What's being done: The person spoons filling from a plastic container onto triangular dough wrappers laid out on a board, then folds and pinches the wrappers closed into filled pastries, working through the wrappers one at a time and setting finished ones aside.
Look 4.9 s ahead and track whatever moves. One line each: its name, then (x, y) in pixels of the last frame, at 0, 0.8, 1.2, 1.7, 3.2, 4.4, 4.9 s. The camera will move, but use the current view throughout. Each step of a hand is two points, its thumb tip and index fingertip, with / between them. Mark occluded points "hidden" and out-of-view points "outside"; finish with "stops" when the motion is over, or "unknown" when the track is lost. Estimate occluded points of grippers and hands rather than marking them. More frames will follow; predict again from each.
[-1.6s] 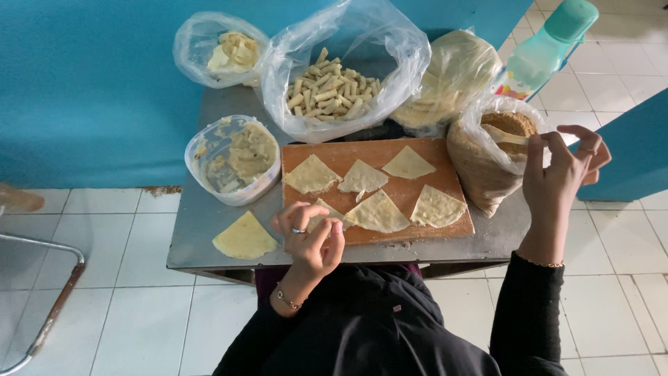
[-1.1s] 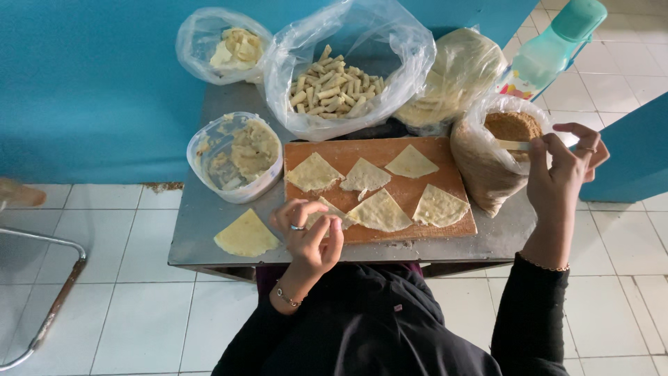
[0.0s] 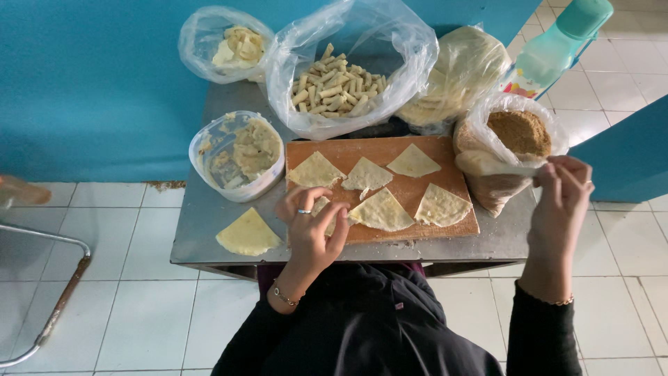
pale plastic spoon: (503, 168) (413, 205) (412, 206) (419, 203) (347, 208) (396, 170) (385, 166)
left hand: (343, 213)/(345, 209) (368, 231)/(385, 211) (367, 233)/(381, 213) (361, 229)/(378, 208) (315, 237)/(323, 223) (336, 217)/(353, 200) (350, 184)/(373, 169)
right hand: (546, 169)/(535, 169) (440, 205)/(439, 209) (438, 207)/(438, 210) (447, 200)/(444, 205) (372, 206)/(370, 201) (427, 172)/(428, 171) (416, 167)/(416, 162)

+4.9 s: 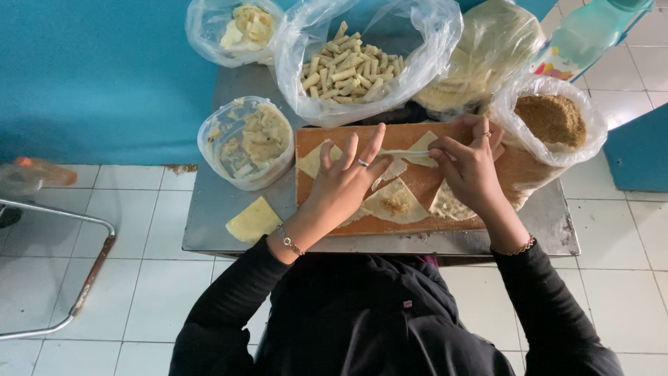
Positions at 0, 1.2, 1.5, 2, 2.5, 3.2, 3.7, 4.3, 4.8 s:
pale plastic spoon: (400, 153) (400, 154) (434, 146) (551, 135) (571, 126) (502, 199) (479, 195) stops
left hand: (363, 172)/(387, 156) (357, 180)/(374, 164) (361, 184)/(371, 172) (366, 169)/(375, 163) (381, 191)/(393, 180) (414, 210)/(430, 191) (426, 214)/(457, 197) (436, 213)/(453, 200) (435, 218)/(453, 205)
right hand: (433, 154)/(433, 149) (440, 159)/(440, 156) (473, 152)/(471, 154) (583, 147)/(583, 152) (616, 139)/(605, 148) (545, 195)/(531, 199) (517, 196)/(505, 206) stops

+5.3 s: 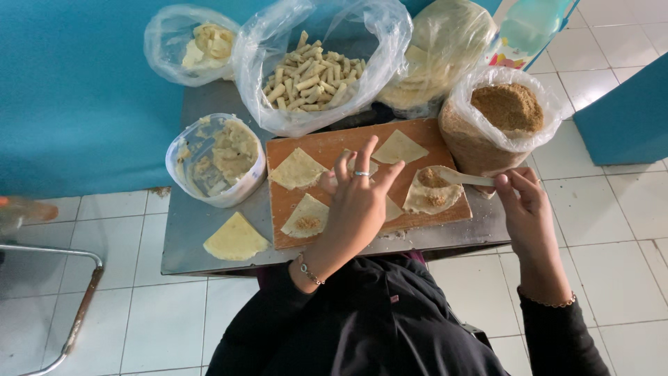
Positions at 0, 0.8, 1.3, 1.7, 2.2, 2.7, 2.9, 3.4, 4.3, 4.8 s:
pale plastic spoon: (460, 179) (430, 131) (426, 134) (421, 130) (420, 129) (425, 128) (413, 130) (323, 145) (320, 149) (350, 138)
left hand: (375, 190)/(400, 167) (366, 161)/(390, 140) (375, 162)/(397, 141) (376, 161)/(395, 138) (374, 166)/(393, 144) (355, 153)/(373, 137) (313, 172)/(324, 154) (283, 188)/(306, 158) (288, 193)/(307, 166) (295, 185)/(302, 171)
right hand: (499, 178)/(486, 188) (463, 126)/(457, 136) (457, 122)/(457, 129) (451, 116)/(452, 118) (449, 117)/(451, 117) (454, 112)/(457, 120) (442, 113)/(450, 129) (345, 128)/(354, 138) (341, 134)/(348, 143) (380, 120)/(385, 133)

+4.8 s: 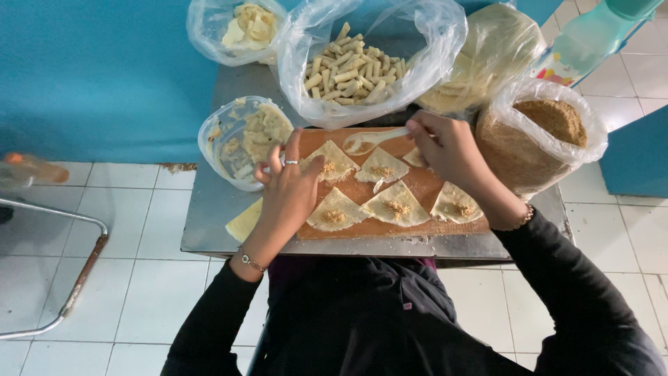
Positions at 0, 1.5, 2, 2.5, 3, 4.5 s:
pale plastic spoon: (378, 137) (565, 139) stops
left hand: (313, 177)/(322, 164) (375, 208)/(372, 201) (392, 214)/(397, 195) (383, 218)/(390, 204) (382, 217)/(385, 209) (389, 210)/(383, 204)
right hand: (410, 122)/(413, 136) (415, 217)/(419, 210) (409, 217)/(421, 193) (399, 224)/(408, 197) (400, 224)/(401, 198) (395, 208)/(399, 200)

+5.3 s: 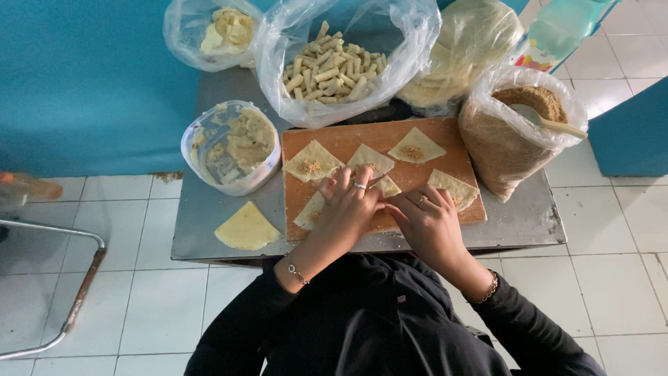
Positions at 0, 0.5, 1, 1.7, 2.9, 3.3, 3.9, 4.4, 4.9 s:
triangular dough wrapper: (386, 191) (386, 190) (384, 188) (384, 183) hidden (388, 177) (376, 162) hidden hidden
left hand: (386, 208)/(376, 198) (373, 207)/(377, 195) (368, 206)/(370, 200) (369, 204)/(375, 187) (375, 197)/(381, 176) (368, 194)/(377, 162) (294, 211)/(294, 199) (303, 221)/(288, 213) (309, 220)/(304, 215)
right hand: (389, 211)/(390, 202) (394, 204)/(389, 197) (392, 203)/(389, 192) (399, 201)/(386, 185) (406, 195)/(393, 176) (396, 182)/(392, 171) (379, 162)/(374, 156) (364, 201)/(373, 190) (349, 215)/(355, 208)

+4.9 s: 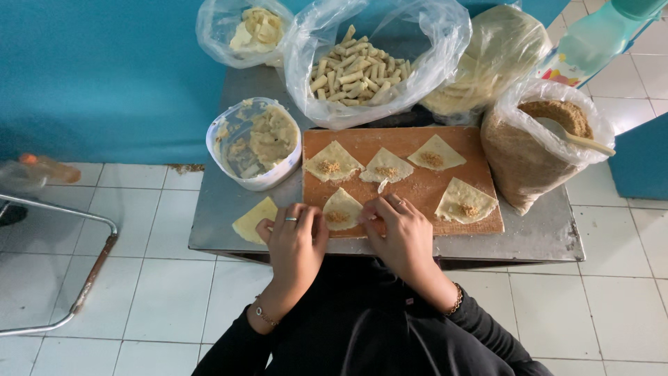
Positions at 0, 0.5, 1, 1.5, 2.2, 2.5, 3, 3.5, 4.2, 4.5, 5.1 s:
triangular dough wrapper: (341, 211) (342, 205) (342, 205) (339, 206) (340, 204) (340, 201) (340, 199) (339, 197) (339, 197) (339, 194) (336, 191)
left hand: (321, 220)/(317, 215) (334, 218)/(336, 203) (337, 223)/(338, 212) (341, 243)/(333, 220) (341, 234)/(333, 219) (338, 218)/(331, 214) (335, 223)/(333, 216) (331, 217)/(329, 211) (330, 217)/(332, 211) (334, 212)/(336, 201) (322, 212)/(331, 190)
right hand: (362, 218)/(368, 212) (356, 218)/(359, 194) (357, 221)/(351, 195) (352, 227)/(345, 201) (354, 221)/(352, 209) (356, 219)/(346, 212) (350, 230)/(343, 216) (345, 215)/(342, 207) (352, 216)/(343, 205) (352, 212)/(344, 203) (361, 219)/(346, 196)

